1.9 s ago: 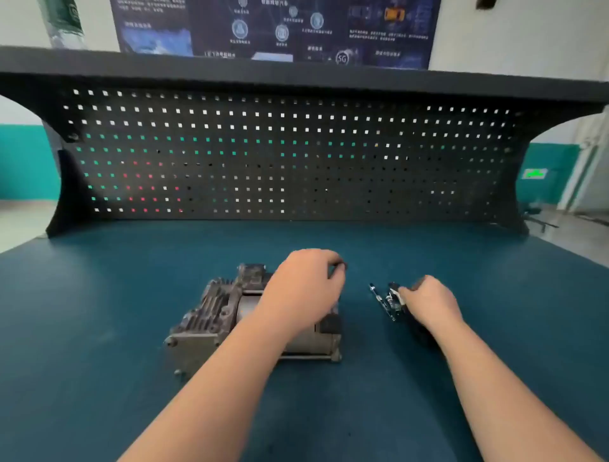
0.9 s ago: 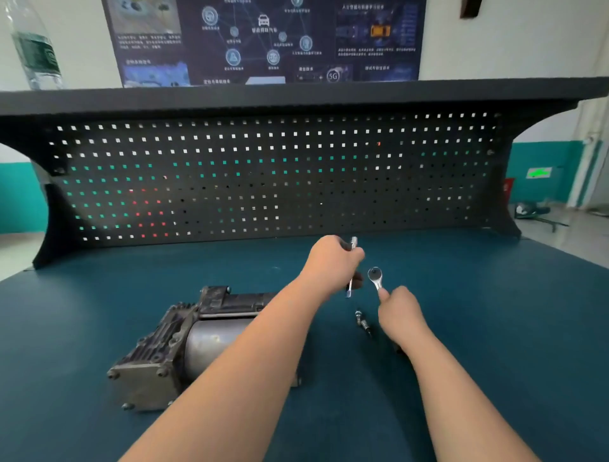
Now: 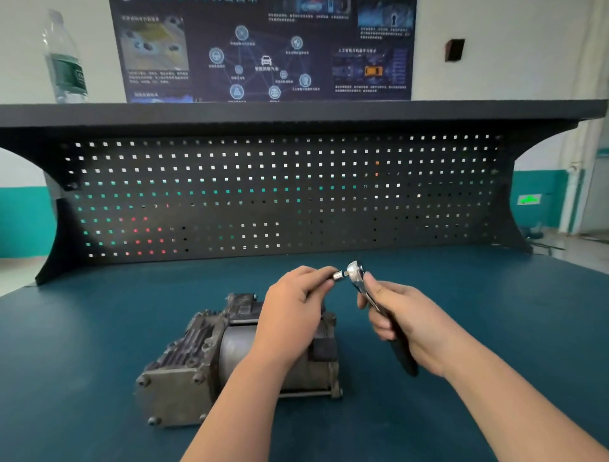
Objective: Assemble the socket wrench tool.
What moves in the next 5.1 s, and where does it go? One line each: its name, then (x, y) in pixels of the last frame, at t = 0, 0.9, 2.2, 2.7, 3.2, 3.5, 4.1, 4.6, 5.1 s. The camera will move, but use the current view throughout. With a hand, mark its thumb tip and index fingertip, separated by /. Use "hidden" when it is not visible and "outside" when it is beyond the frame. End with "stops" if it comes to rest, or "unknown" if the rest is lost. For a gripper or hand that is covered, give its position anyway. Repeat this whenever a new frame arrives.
ratchet wrench with black handle: (381, 312) (393, 327) (393, 328) (455, 322) (417, 310) (418, 307) (429, 314) (403, 309) (398, 313)
chrome extension bar: (332, 278) (341, 288) (345, 285) (375, 248) hidden hidden hidden (360, 325) (360, 325)
small chrome bit socket: (391, 327) (391, 327) (391, 327) (391, 327) (391, 327) (391, 327) (373, 301) (352, 271) (350, 272)
left hand: (330, 279)/(340, 270) (335, 286)/(347, 282) (338, 283)/(345, 290) (364, 257)/(378, 257) (373, 327)/(356, 307) (365, 323)/(366, 320) (399, 277)/(392, 279) (348, 275)/(357, 268) (344, 269)/(354, 271)
right hand: (364, 276)/(357, 308) (366, 277)/(365, 320) (371, 273)/(380, 322) (416, 292)/(437, 314) (412, 322)/(425, 324) (414, 321)/(423, 321) (419, 269)/(411, 296) (391, 256)/(378, 296) (380, 265)/(372, 303)

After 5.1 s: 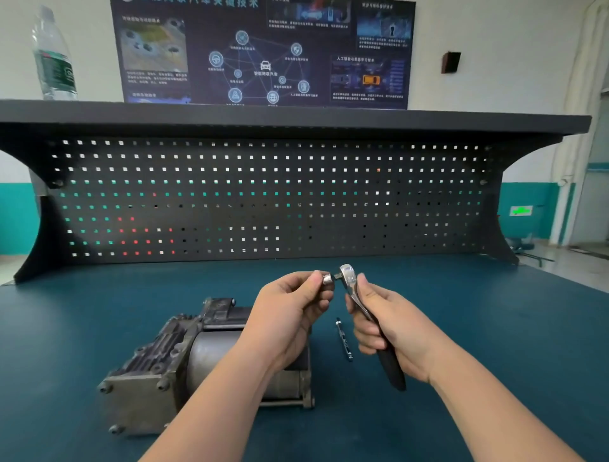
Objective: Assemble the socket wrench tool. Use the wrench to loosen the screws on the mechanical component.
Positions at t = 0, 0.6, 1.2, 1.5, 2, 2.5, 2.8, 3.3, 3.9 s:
ratchet wrench with black handle: (371, 322) (363, 324) (358, 331) (365, 338) (360, 337) (370, 340) (357, 346) (263, 382) (286, 373)
small chrome bit socket: (325, 279) (323, 280) (321, 279) (328, 281) (328, 280) (342, 287) (319, 294) (232, 364) (250, 366)
grey metal compressor unit: (207, 366) (207, 366) (207, 366) (207, 366) (207, 366) (208, 365) (202, 351) (190, 345) (238, 339)
left hand: (320, 275)/(329, 278) (317, 270)/(324, 285) (316, 269)/(323, 282) (323, 272)/(332, 284) (322, 271)/(330, 286) (332, 335)/(295, 303) (292, 354)/(293, 306) (205, 361)/(223, 341) (222, 306)/(235, 328)
right hand: (355, 273)/(347, 311) (346, 274)/(346, 314) (340, 273)/(336, 317) (350, 265)/(344, 316) (342, 268)/(343, 321) (354, 272)/(351, 306) (339, 278)/(331, 320) (239, 406)/(255, 392) (260, 395)/(263, 384)

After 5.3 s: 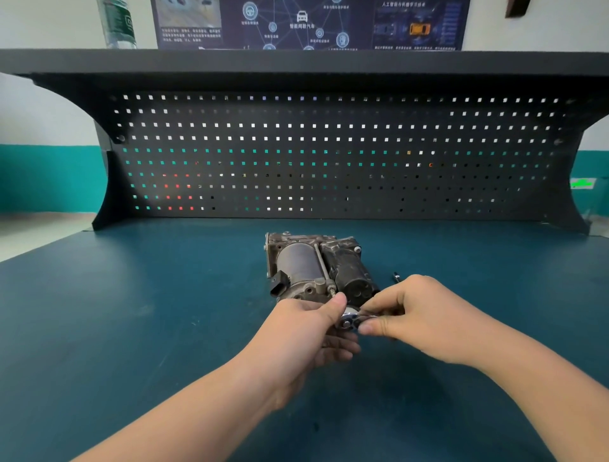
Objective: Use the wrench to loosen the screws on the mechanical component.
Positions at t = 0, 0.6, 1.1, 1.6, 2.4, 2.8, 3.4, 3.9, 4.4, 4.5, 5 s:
ratchet wrench with black handle: (376, 315) (382, 302) (388, 290) (395, 260) (397, 260) (403, 273) (394, 243) (383, 243) (411, 260) (399, 247) (413, 270)
left hand: (346, 293)/(360, 321) (337, 285)/(359, 307) (344, 280)/(360, 300) (359, 297)/(366, 292) (354, 278)/(367, 289) (357, 281)/(368, 293) (370, 277)/(376, 280) (378, 279)/(382, 292) (374, 280)/(381, 286) stops
right hand: (351, 327)/(347, 323) (353, 312)/(393, 311) (358, 309)/(398, 288) (396, 210)/(406, 234) (415, 215)/(412, 240) (424, 243)/(421, 257) (379, 209)/(384, 192) (363, 217)/(378, 208) (423, 224)/(427, 240) (397, 206)/(409, 222) (432, 235)/(427, 250)

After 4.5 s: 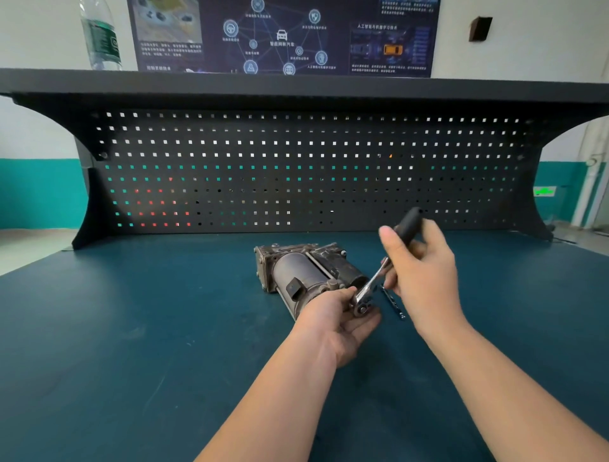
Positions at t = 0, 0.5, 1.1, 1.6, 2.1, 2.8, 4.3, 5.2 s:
ratchet wrench with black handle: (387, 262) (400, 282) (393, 304) (399, 273) (385, 261) (401, 264) (408, 287) (382, 260)
left hand: (361, 292)/(370, 297) (364, 290)/(372, 299) (362, 291)/(370, 300) (362, 291)/(372, 300) (365, 293)/(373, 296) (379, 290)/(384, 298) (377, 288)/(383, 294) (373, 287)/(385, 294)
right hand: (384, 225)/(396, 239) (416, 249)/(413, 263) (412, 290)/(410, 294) (413, 240)/(406, 258) (380, 233)/(377, 236) (403, 229)/(403, 242) (416, 264)/(413, 276) (369, 239)/(380, 246)

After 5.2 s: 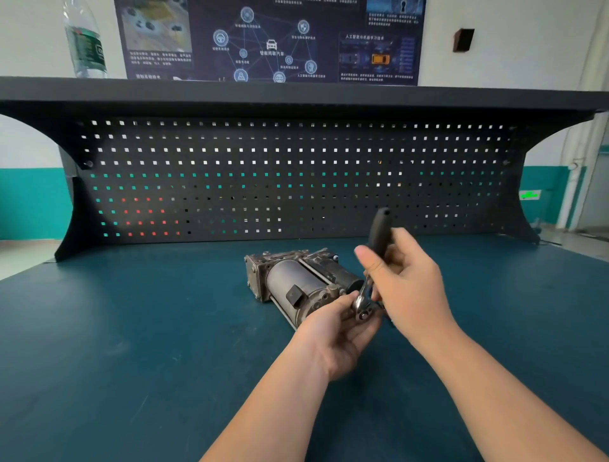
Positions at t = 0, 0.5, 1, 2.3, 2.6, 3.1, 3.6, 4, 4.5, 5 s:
ratchet wrench with black handle: (372, 267) (400, 293) (397, 297) (393, 303) (382, 268) (393, 272) (399, 296) (388, 271) (367, 269) (391, 271)
right hand: (358, 246)/(369, 253) (408, 267)/(402, 279) (407, 273)/(401, 286) (405, 278)/(400, 291) (374, 238)/(379, 253) (400, 237)/(396, 254) (409, 269)/(402, 279) (386, 240)/(387, 251) (351, 253)/(357, 258) (396, 237)/(392, 250)

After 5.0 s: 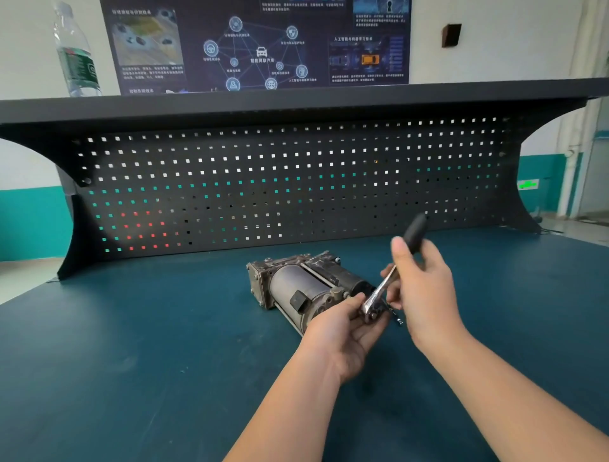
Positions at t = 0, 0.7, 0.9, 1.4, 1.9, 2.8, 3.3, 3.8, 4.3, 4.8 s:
ratchet wrench with black handle: (394, 271) (386, 266) (402, 283) (384, 267) (372, 270) (394, 301) (401, 291) (396, 272) (367, 269) (393, 270)
right hand: (397, 236)/(394, 249) (377, 240)/(379, 253) (413, 255)/(406, 268) (373, 244)/(372, 250) (354, 257)/(359, 258) (409, 280)/(405, 287) (409, 273)/(403, 281) (400, 244)/(393, 258) (352, 262)/(347, 241) (394, 243)/(388, 248)

